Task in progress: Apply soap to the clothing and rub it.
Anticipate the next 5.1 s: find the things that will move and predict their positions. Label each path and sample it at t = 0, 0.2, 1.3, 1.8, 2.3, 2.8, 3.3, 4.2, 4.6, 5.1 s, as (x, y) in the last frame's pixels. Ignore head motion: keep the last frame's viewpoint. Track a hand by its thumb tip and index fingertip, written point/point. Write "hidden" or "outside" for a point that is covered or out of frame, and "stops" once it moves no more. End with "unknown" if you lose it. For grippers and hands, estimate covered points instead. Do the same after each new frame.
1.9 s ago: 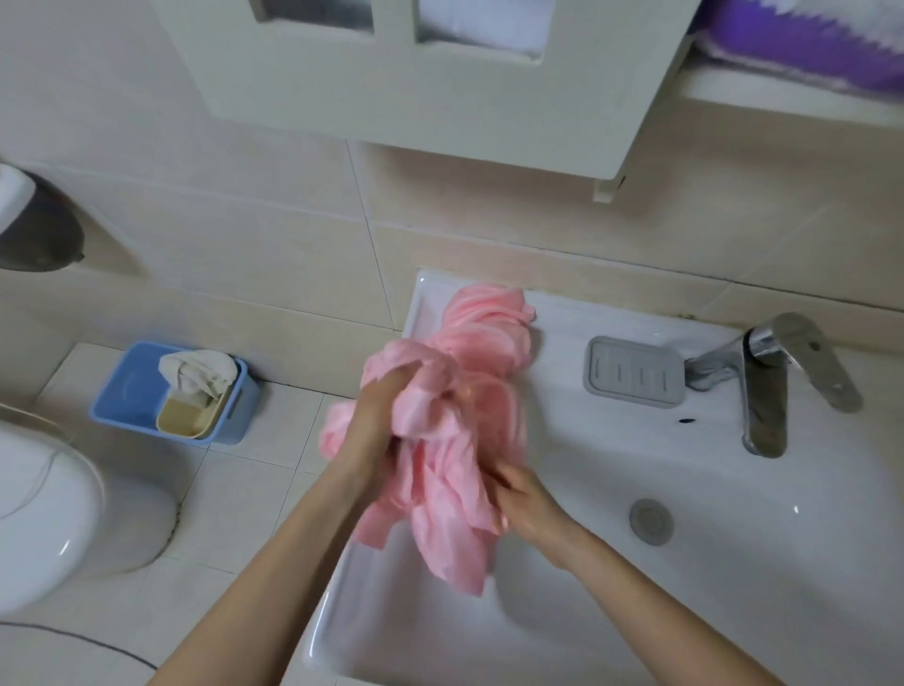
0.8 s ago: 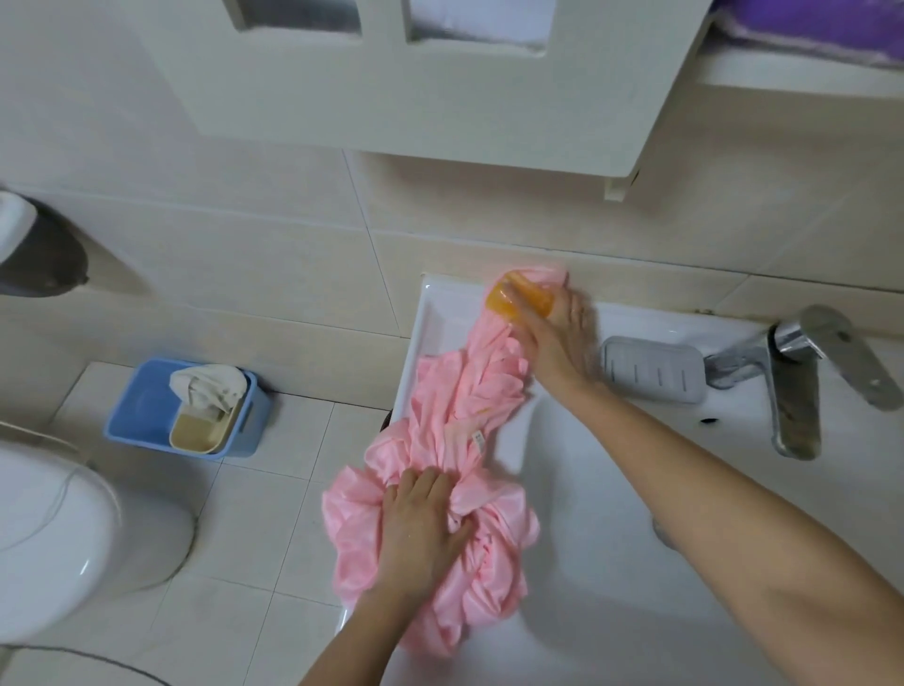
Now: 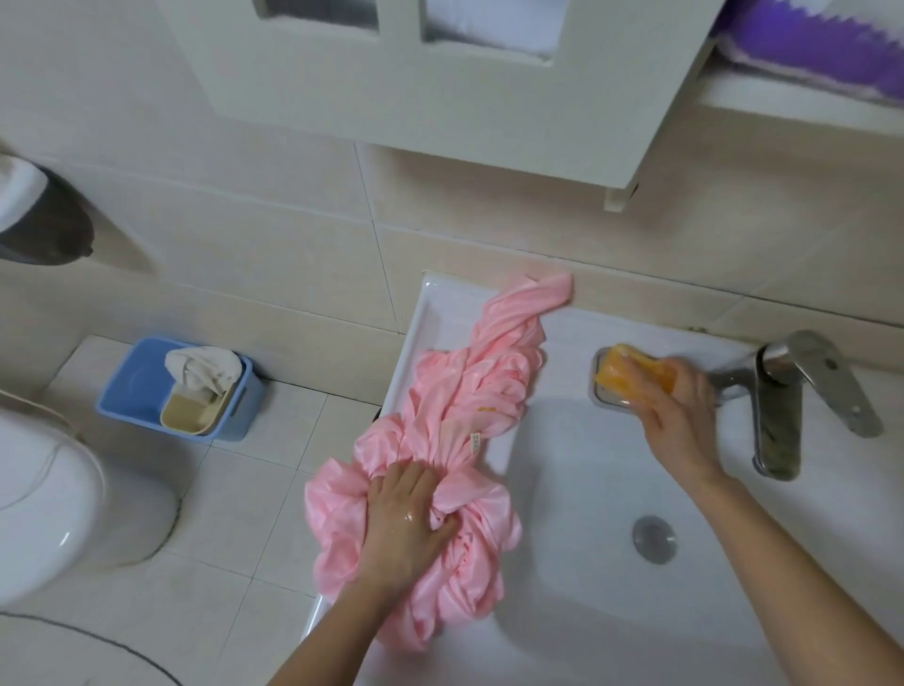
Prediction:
pink garment: (435, 460) (438, 463) (433, 461) (422, 466) (456, 394) (447, 455) (450, 462) (462, 493) (462, 490) (472, 498)
left hand: (451, 515)/(440, 496) (453, 512)/(441, 496) (440, 532)/(401, 456) (439, 422)/(457, 379) (439, 434)/(392, 392) (457, 553)/(441, 453) (455, 522)/(443, 454) (449, 471)/(422, 441) (447, 478)/(421, 452) (432, 478)/(428, 461)
right hand: (638, 397)/(630, 357) (667, 408)/(634, 360) (488, 318)/(477, 326) unknown

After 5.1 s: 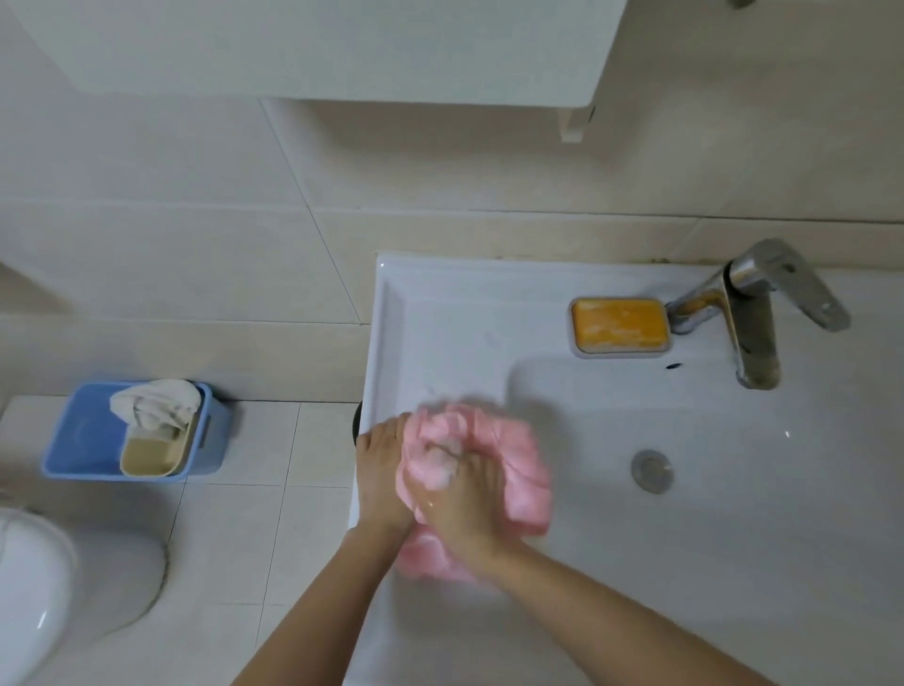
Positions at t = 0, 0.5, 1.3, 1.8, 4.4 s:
pink garment: (473, 474) (470, 425) (460, 446) (442, 423) (441, 431)
left hand: (429, 462)/(421, 447) (358, 376)/(418, 395) (470, 526)/(444, 462) (431, 513)/(408, 460) (446, 478)/(420, 467)
right hand: (417, 466)/(445, 434) (434, 268)/(441, 291) (499, 402)/(498, 415) (497, 342)/(497, 314) (437, 367)/(433, 340)

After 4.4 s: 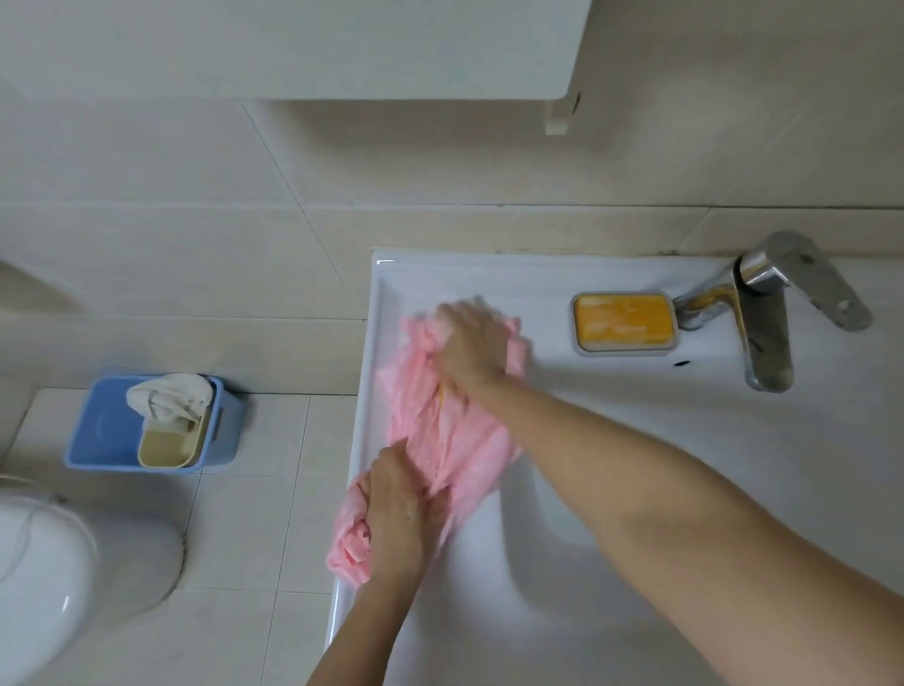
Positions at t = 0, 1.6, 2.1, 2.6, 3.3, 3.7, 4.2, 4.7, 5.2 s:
pink garment: (438, 431) (448, 437) (444, 423) (426, 432) (441, 440) (437, 439) (441, 443) (446, 457) (461, 445)
left hand: (442, 480)/(416, 469) (434, 456)/(428, 453) (503, 519)/(435, 433) (402, 475)/(407, 465) (453, 487)/(421, 430) (448, 468)/(433, 435) (419, 482)/(433, 452) (425, 467)/(421, 452) (424, 467)/(423, 446)
right hand: (434, 367)/(430, 339) (405, 445)/(402, 427) (495, 367)/(436, 311) (469, 364)/(462, 356) (414, 357)/(429, 330) (429, 353)/(430, 301) (436, 351)/(443, 312) (441, 403)/(409, 363) (415, 488)/(407, 449)

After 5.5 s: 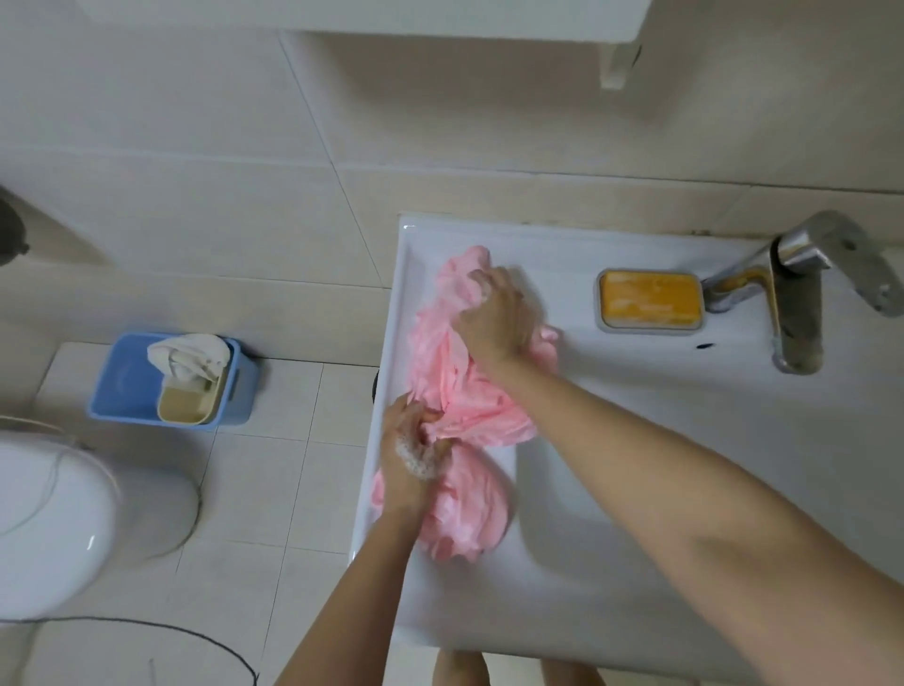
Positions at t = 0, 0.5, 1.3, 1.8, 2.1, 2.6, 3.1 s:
pink garment: (463, 403) (460, 405) (462, 412) (465, 402) (468, 404) (468, 391) (471, 372)
left hand: (450, 434)/(444, 422) (440, 422)/(440, 407) (460, 440)/(452, 432) (465, 442)/(458, 425) (463, 436)/(440, 449) (458, 445)/(437, 436) (474, 431)/(485, 413)
right hand: (470, 317)/(468, 283) (450, 411)/(429, 373) (461, 357)/(446, 327) (443, 418)/(427, 399) (472, 312)/(471, 280) (463, 299)/(450, 271) (495, 389)/(480, 344)

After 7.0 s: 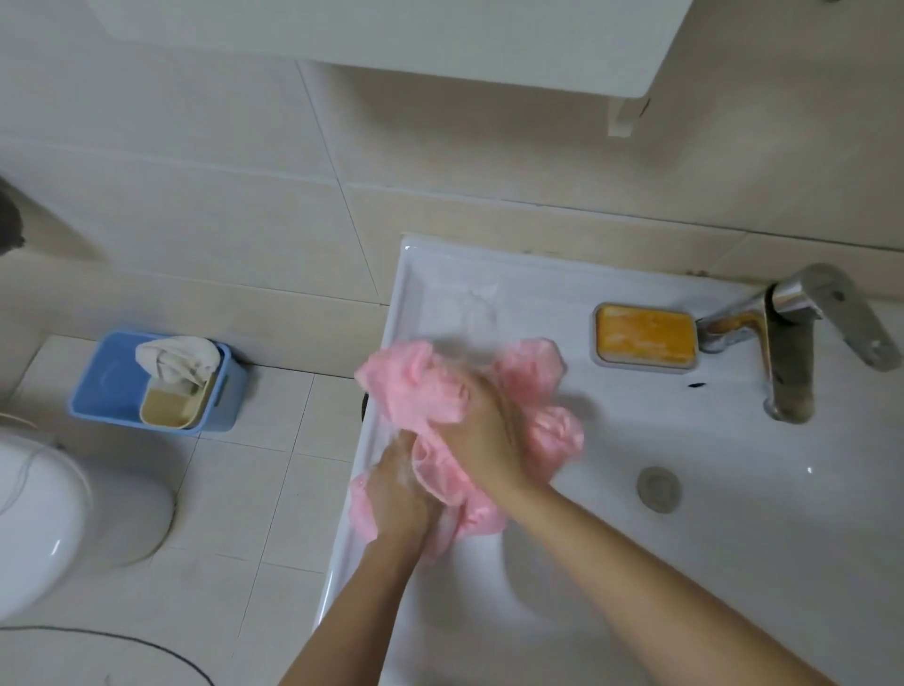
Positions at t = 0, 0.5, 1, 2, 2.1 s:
pink garment: (459, 438) (466, 446) (460, 444) (479, 446) (480, 448)
left hand: (444, 471)/(416, 441) (415, 457)/(422, 461) (440, 475)/(423, 458) (468, 463)/(450, 429) (476, 472)/(456, 424)
right hand: (430, 419)/(436, 375) (419, 489)/(426, 454) (431, 395)/(460, 350) (509, 396)/(501, 394) (525, 389)/(509, 383)

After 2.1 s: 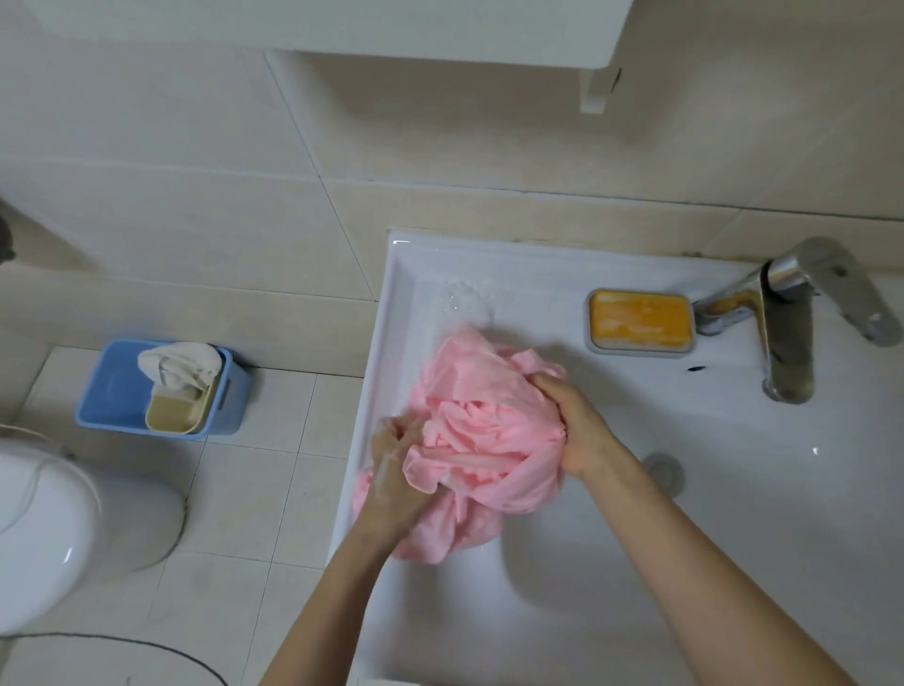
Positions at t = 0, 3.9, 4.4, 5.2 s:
pink garment: (473, 441) hidden hidden (425, 485)

